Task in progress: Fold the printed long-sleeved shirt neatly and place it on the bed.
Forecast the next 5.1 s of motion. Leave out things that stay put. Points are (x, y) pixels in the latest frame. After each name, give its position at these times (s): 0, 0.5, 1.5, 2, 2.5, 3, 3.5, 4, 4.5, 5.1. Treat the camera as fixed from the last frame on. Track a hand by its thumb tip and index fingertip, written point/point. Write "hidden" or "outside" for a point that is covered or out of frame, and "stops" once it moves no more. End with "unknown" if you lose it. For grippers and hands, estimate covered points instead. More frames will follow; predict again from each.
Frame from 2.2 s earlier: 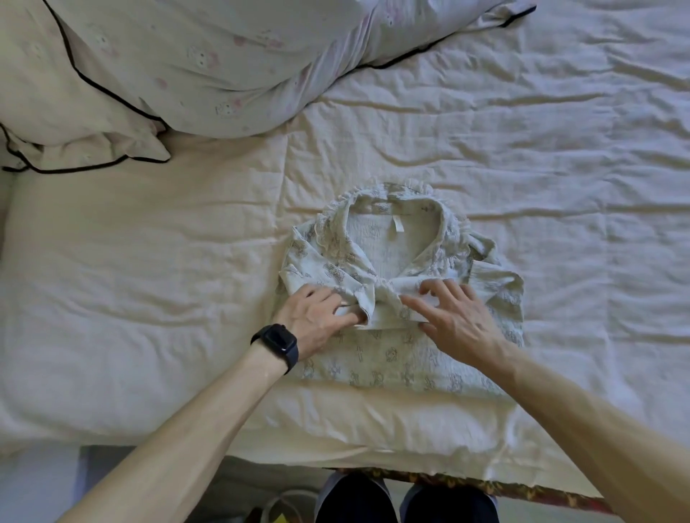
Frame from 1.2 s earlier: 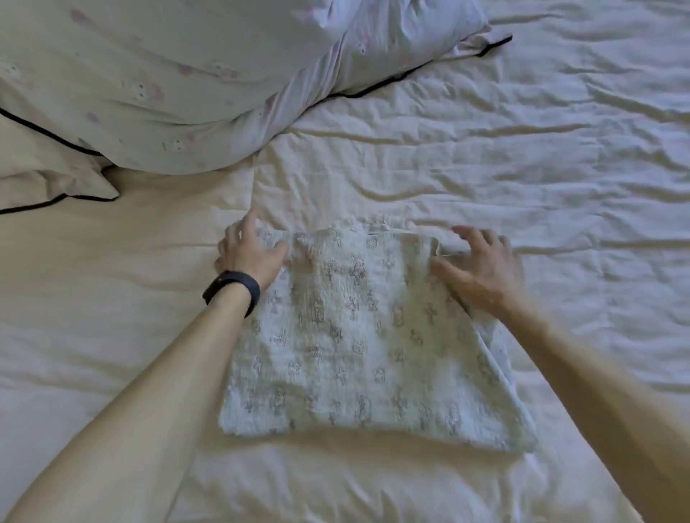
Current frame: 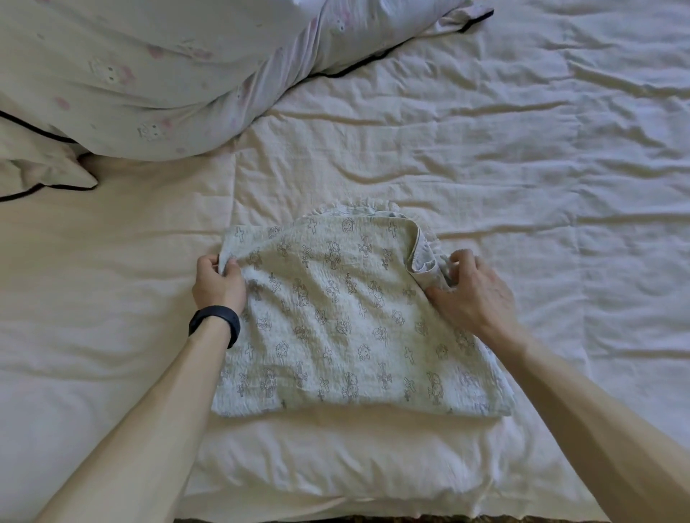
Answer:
pale green printed shirt: (353, 318) (355, 315) (357, 314) (358, 321) (354, 326) (361, 326) (359, 324) (293, 335) (283, 338) (299, 326)
left hand: (228, 260)/(225, 264) (227, 238)/(224, 246) (342, 347)/(333, 306) (239, 387)/(238, 417) (251, 395)/(212, 393) (495, 395)/(503, 370) (484, 392)/(482, 375) (251, 411)/(250, 406) (215, 405)/(207, 398) (240, 398)/(233, 394)
right hand: (429, 282)/(449, 264) (472, 256)/(476, 254) (368, 331)/(372, 291) (472, 387)/(477, 408) (481, 393)/(506, 396) (501, 320)/(508, 321) (473, 269)/(466, 283) (320, 248)/(330, 234) (195, 314)/(193, 288) (339, 393)/(339, 395)

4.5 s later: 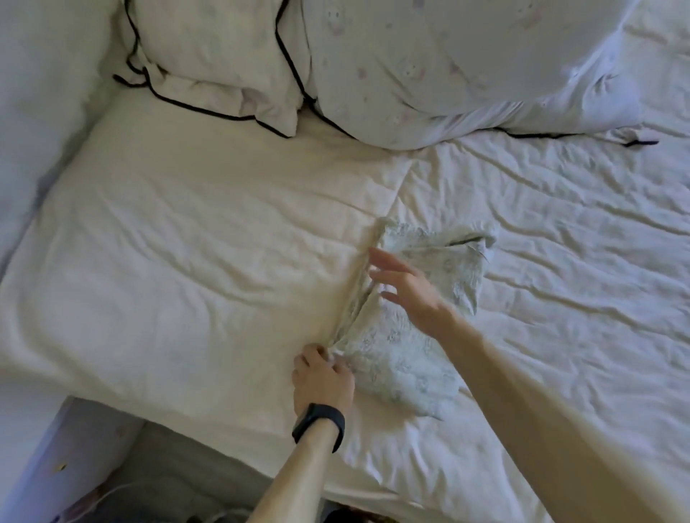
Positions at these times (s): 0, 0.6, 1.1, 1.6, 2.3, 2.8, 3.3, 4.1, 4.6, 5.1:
pale green printed shirt: (405, 327) (412, 323) (412, 427) (429, 472) (408, 397) (416, 392) (413, 401) (505, 429) hidden hidden
left hand: (332, 359)/(321, 351) (353, 363)/(335, 357) (335, 481)/(324, 462) (367, 500)/(370, 481) (361, 343)/(351, 357) (417, 416)/(425, 373) (363, 378)/(348, 365) (445, 392)/(442, 369) unknown
right hand: (369, 275)/(365, 253) (446, 395)/(438, 397) outside outside/(498, 520) (480, 368)/(465, 394) (437, 401)/(449, 370) (462, 404)/(475, 396) (570, 446)/(572, 413) unknown

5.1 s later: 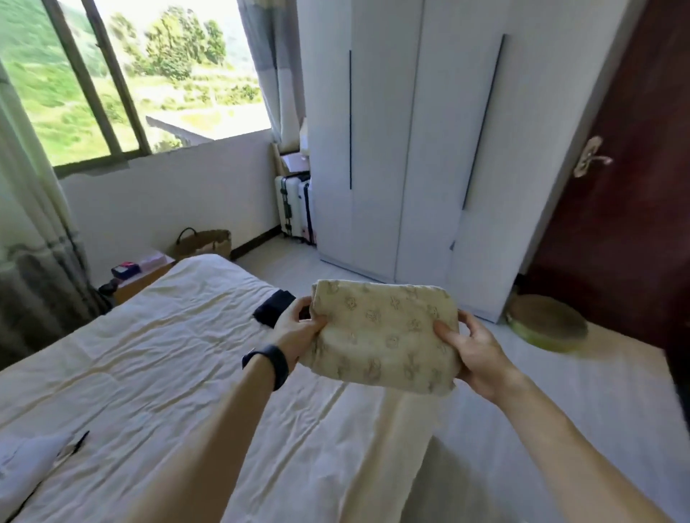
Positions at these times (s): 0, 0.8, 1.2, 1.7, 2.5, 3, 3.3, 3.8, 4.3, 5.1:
pale green printed shirt: (383, 335) (568, 300) (521, 252) (489, 212) (422, 189) (361, 209) (328, 239) (293, 292) (293, 295) (294, 310)
left hand: (325, 319)/(325, 301) (524, 283)/(518, 265) (488, 247)/(483, 233) (463, 212)/(458, 201) (408, 198)/(396, 194) (354, 223)/(347, 224) (331, 252)/(320, 262) (305, 304)/(298, 316) (299, 300)/(289, 306) (293, 307)/(280, 317)
right hand: (434, 321)/(438, 311) (622, 295)/(632, 290) (556, 240)/(560, 236) (512, 201)/(514, 197) (427, 177)/(423, 175) (359, 197)/(355, 196) (317, 227)/(313, 229) (274, 283)/(268, 288) (274, 291)/(260, 294) (279, 309)/(265, 315)

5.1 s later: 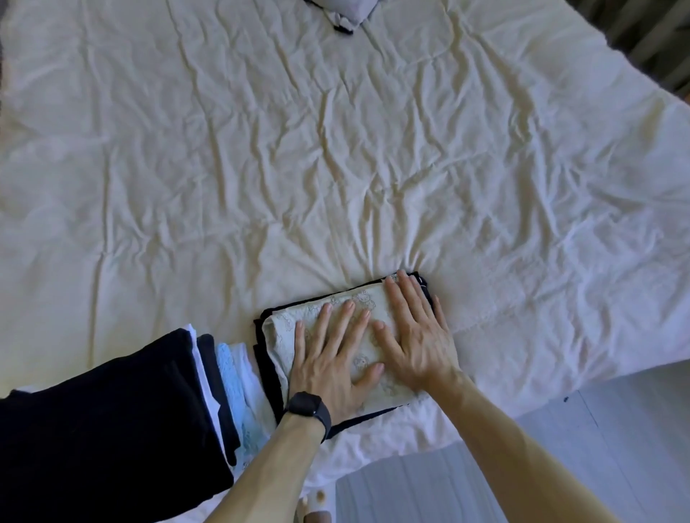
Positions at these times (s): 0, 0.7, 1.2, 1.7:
left hand: (377, 363)/(360, 311) (355, 355)/(331, 309) (356, 350)/(335, 310) (379, 356)/(382, 309)
right hand: (380, 317)/(390, 278) (380, 326)/(383, 283) (386, 323)/(387, 283) (412, 353)/(403, 304)

